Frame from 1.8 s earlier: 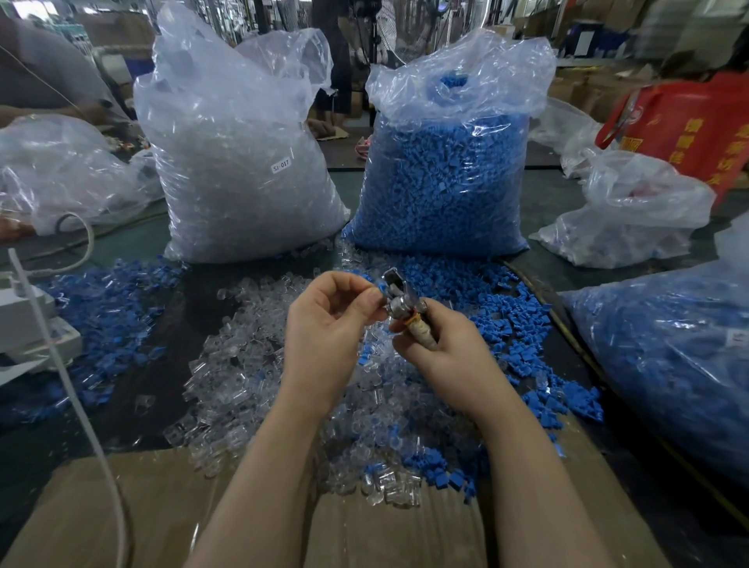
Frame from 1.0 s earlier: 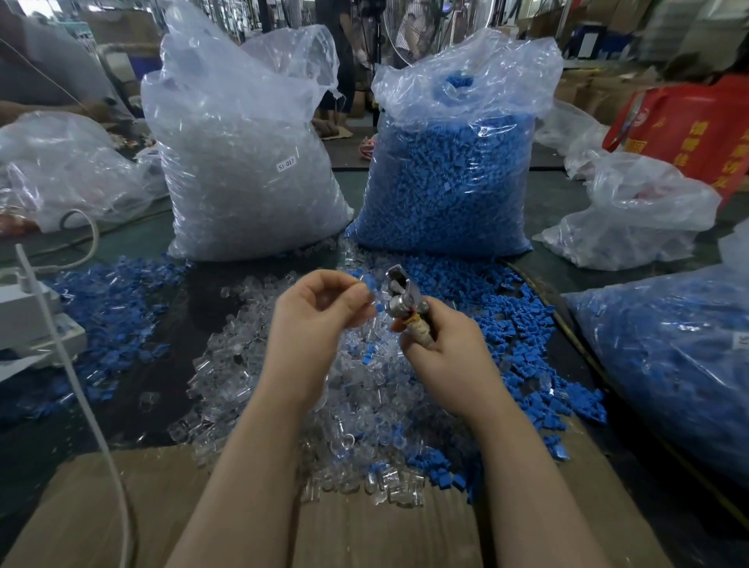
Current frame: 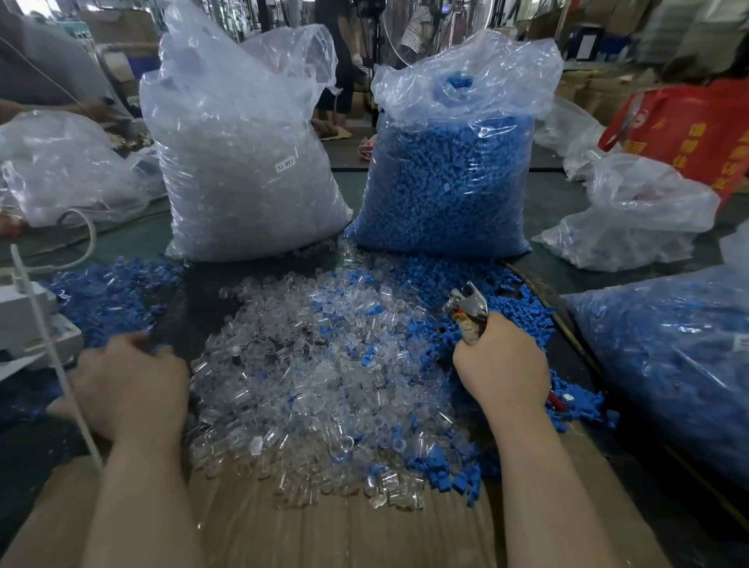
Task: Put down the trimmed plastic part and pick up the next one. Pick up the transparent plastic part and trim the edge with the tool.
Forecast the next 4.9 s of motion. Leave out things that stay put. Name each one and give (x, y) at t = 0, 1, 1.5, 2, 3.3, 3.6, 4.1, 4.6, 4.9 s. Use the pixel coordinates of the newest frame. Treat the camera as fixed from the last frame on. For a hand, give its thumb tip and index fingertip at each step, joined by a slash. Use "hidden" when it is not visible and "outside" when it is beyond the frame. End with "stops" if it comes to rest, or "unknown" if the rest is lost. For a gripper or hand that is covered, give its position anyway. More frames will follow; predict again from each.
metal pliers with taped handle: (468, 314) (444, 331) (449, 311) (447, 285) (440, 285) (435, 286) (432, 287) (426, 296) (409, 310)
small transparent plastic part: hidden (375, 347) (371, 333) (400, 308) (382, 300) (389, 305) (397, 304) (388, 295) (383, 289)
left hand: (162, 352)/(139, 350) (372, 348)/(374, 344) (384, 335)/(365, 331) (408, 316)/(398, 307) (379, 307)/(375, 298) (391, 308)/(389, 300) (395, 311)/(401, 299) (385, 301)/(383, 295) (379, 297)/(378, 290)
right hand: (469, 336)/(479, 339) (451, 349)/(460, 344) (450, 329)/(462, 334) (418, 303)/(414, 294) (400, 310)/(413, 298) (397, 311)/(415, 301) (404, 311)/(411, 301) (408, 322)/(408, 315) (396, 337)/(395, 326)

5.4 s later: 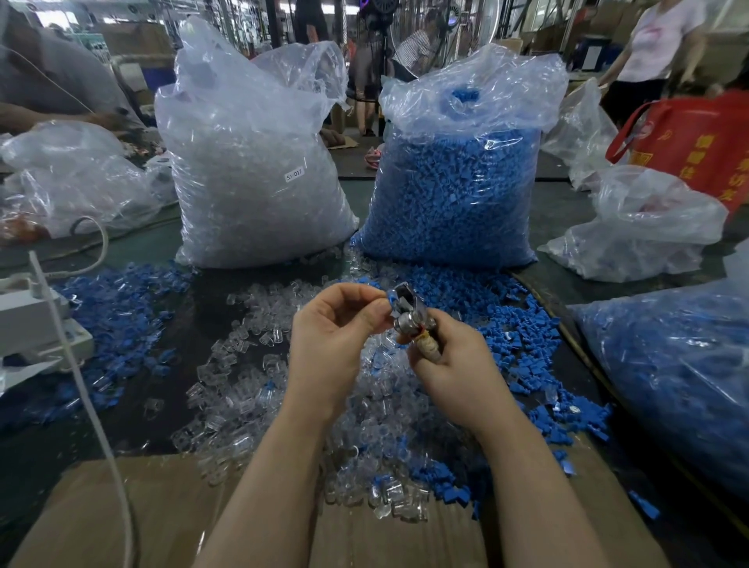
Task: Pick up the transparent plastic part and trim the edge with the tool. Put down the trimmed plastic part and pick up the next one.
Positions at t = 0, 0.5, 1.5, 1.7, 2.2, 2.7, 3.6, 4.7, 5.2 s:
metal pliers with taped handle: (414, 321) (424, 314) (435, 316) (427, 320) (435, 309) (449, 311) (451, 334) (441, 292) (436, 285)
small transparent plastic part: (390, 299) (341, 286) (175, 349) stops
small transparent plastic part: hidden hidden hidden hidden hidden hidden hidden (385, 329) (397, 318)
left hand: (385, 306)/(386, 300) (337, 295)/(334, 287) (400, 300)/(390, 300) (427, 309)/(422, 323) (311, 302)/(278, 301) (246, 346)/(176, 356) (305, 324)/(258, 318) (391, 325)/(387, 324) (400, 314)/(390, 315)
right hand: (415, 355)/(400, 340) (420, 345)/(416, 342) (431, 340)/(444, 344) (423, 346)/(432, 339) (441, 338)/(449, 316) (459, 342)/(468, 336) (467, 366)/(479, 356) (429, 325)/(439, 317) (417, 318)/(431, 316)

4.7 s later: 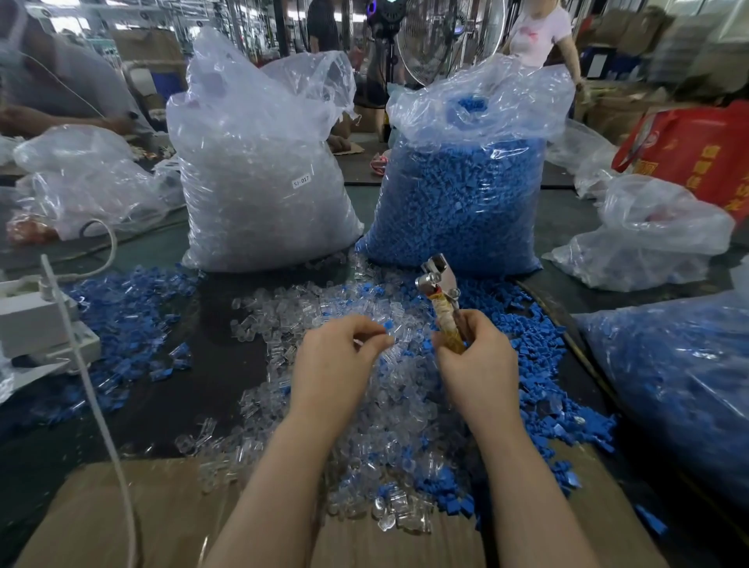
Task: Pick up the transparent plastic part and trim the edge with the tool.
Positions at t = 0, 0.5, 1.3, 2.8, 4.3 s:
metal pliers with taped handle: (444, 300) (439, 294) (427, 291) (407, 321) (472, 323)
small transparent plastic part: (387, 336) (401, 326) (393, 316) (380, 295) (184, 350)
left hand: (394, 333)/(390, 331) (403, 322)/(393, 323) (392, 322)/(391, 309) (374, 303)/(374, 295) (185, 368)/(178, 364)
right hand: (432, 333)/(441, 325) (420, 326)/(434, 325) (401, 328)/(418, 320) (400, 363)/(406, 352) (476, 355)/(485, 355)

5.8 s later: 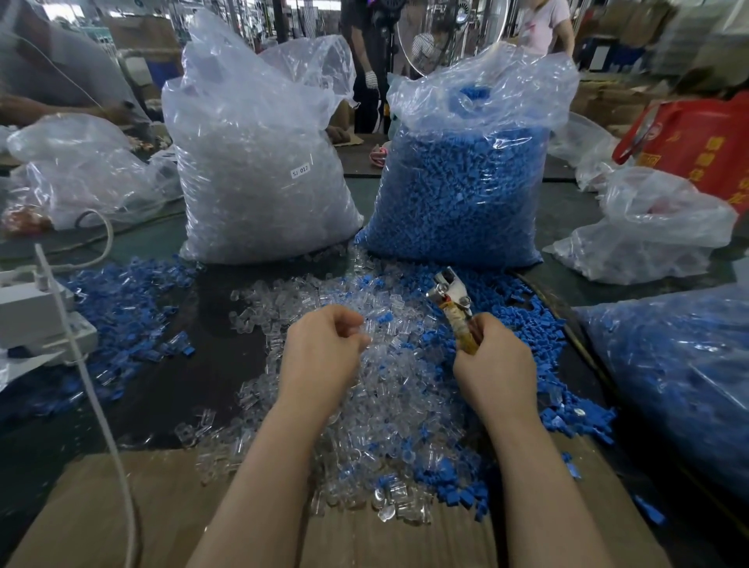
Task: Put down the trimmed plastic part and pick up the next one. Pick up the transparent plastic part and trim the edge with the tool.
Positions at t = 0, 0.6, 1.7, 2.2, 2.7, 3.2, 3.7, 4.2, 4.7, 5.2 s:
metal pliers with taped handle: (456, 309) (437, 291) (431, 293) (410, 318) (411, 321) (408, 321) (464, 313) (465, 333) (459, 335) (459, 331)
small transparent plastic part: (363, 329) (391, 314) (405, 317) (380, 296) (385, 297) (382, 295) (192, 349) hidden hidden hidden
left hand: (366, 331)/(365, 321) (390, 317)/(388, 315) (398, 313)/(397, 310) (378, 301)/(374, 297) (380, 302)/(378, 298) (375, 301)/(373, 294) (186, 353)/(189, 348) (299, 330)/(280, 312) (330, 343)/(333, 341) (327, 337)/(331, 334)
right hand: (461, 345)/(464, 335) (415, 319)/(427, 326) (417, 327)/(415, 327) (407, 357)/(407, 348) (414, 362)/(407, 352) (414, 364)/(407, 353) (464, 340)/(472, 345) (471, 361)/(490, 354) (470, 359)/(481, 352) (469, 360)/(481, 354)

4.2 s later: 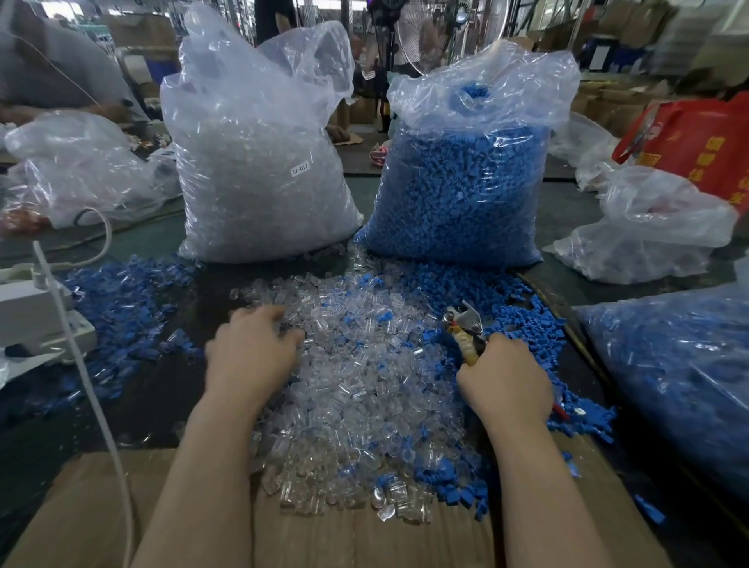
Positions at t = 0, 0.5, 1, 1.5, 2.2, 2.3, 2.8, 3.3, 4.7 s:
metal pliers with taped handle: (465, 333) (458, 334) (458, 330) (455, 327) (458, 320) (459, 310) (457, 292) (453, 287) (446, 288)
small transparent plastic part: hidden hidden (327, 338) (355, 323) (377, 320) (384, 324) (414, 320) (413, 309) (417, 306)
left hand: (298, 329)/(279, 311) (328, 342)/(331, 340) (326, 337)/(330, 333) (356, 328)/(364, 315) (383, 329)/(376, 299) (390, 332)/(390, 310) (422, 321)/(393, 319) (417, 308)/(401, 312) (413, 312)/(416, 305)
right hand: (470, 360)/(489, 354) (469, 358)/(480, 352) (468, 360)/(480, 354) (463, 353)/(476, 354) (466, 342)/(478, 349) (458, 334)/(469, 341) (440, 314)/(447, 321) (430, 312)/(429, 310) (420, 306)/(432, 324)

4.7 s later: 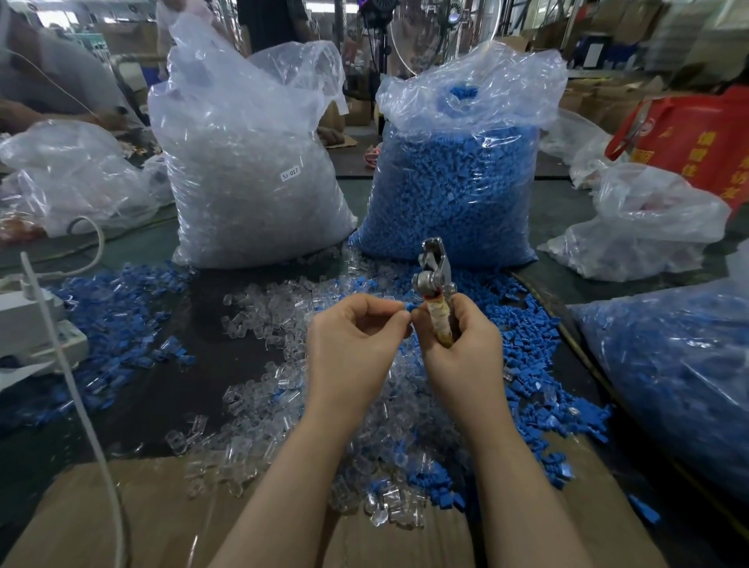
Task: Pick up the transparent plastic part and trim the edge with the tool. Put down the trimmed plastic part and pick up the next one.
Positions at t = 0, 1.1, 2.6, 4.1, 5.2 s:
metal pliers with taped handle: (437, 290) (411, 322) (466, 319) (449, 310) (442, 295)
small transparent plastic part: (407, 309) (384, 298) (177, 351) hidden hidden
small transparent plastic part: hidden hidden hidden (335, 318) (389, 311)
left hand: (404, 315)/(406, 309) (379, 304)/(377, 301) (178, 361)/(176, 361) (330, 311)/(332, 316) (388, 315)/(388, 311)
right hand: (411, 310)/(422, 327) (402, 360)/(399, 347) (465, 347)/(482, 348) (445, 331)/(459, 336) (418, 320)/(429, 327)

